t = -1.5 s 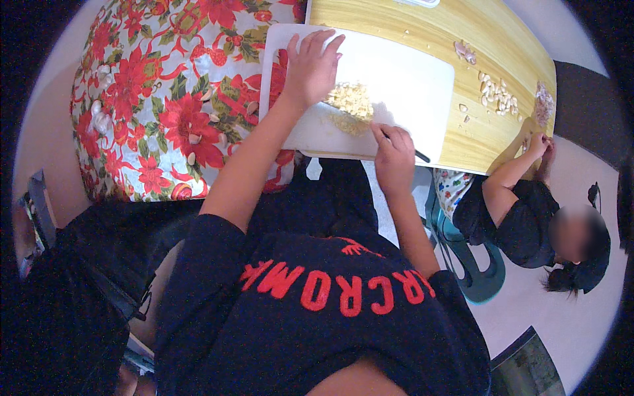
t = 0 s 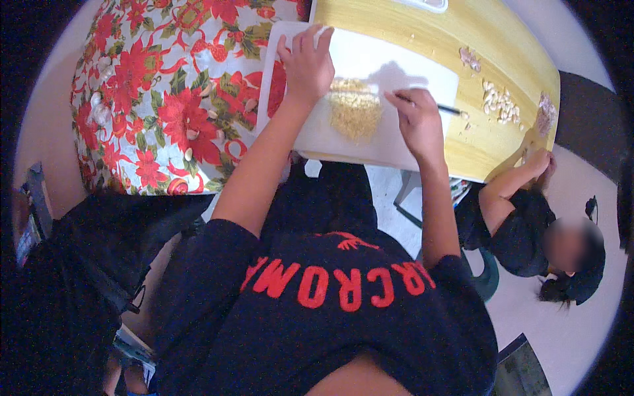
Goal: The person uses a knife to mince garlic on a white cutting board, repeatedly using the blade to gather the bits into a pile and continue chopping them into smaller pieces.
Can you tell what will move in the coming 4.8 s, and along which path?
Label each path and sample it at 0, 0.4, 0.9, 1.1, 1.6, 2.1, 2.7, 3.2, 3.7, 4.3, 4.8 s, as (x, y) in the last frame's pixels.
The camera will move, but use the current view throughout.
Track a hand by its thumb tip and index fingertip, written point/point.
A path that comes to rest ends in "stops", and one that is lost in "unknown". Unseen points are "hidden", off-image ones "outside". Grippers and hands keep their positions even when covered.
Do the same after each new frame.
black-handled knife: (386, 97) (381, 95) (374, 84) (377, 87) (367, 89) (373, 97) (376, 111) (380, 128) (411, 134) (404, 134) (421, 130)
left hand: (326, 48)/(334, 30) (327, 49)/(333, 31) (318, 50)/(324, 28) (322, 49)/(331, 28) (315, 49)/(320, 30) (322, 56)/(328, 36) (329, 53)/(336, 36) (376, 157)/(384, 125) (369, 120)/(357, 84) (358, 127)/(354, 92) (337, 97)/(333, 92)
right hand: (402, 108)/(388, 94) (401, 107)/(388, 94) (396, 93)/(383, 81) (398, 100)/(385, 88) (389, 95)/(378, 85) (396, 107)/(381, 94) (393, 126)/(384, 113) (389, 145)/(387, 133) (422, 169)/(416, 151) (427, 163)/(415, 151) (440, 164)/(433, 153)

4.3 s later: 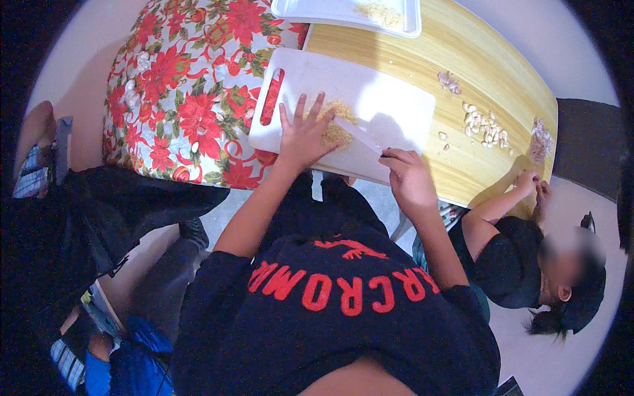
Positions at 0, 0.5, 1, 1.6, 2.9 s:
black-handled knife: (372, 145) (391, 143) (400, 96) (380, 108) (391, 73)
white cutting board: (343, 116) (343, 116) (343, 116) (331, 127) (364, 56)
pile of minced garlic: (336, 125) (336, 125) (336, 125) (316, 131) (353, 24)
left hand: (338, 142)/(336, 110) (319, 113)/(317, 109) (312, 168)/(315, 174) (345, 186)/(334, 172) (313, 82)/(321, 71)
right hand: (395, 173)/(383, 161) (409, 176)/(402, 165) (423, 121)/(417, 107) (410, 120)/(400, 111) (419, 88)/(406, 73)

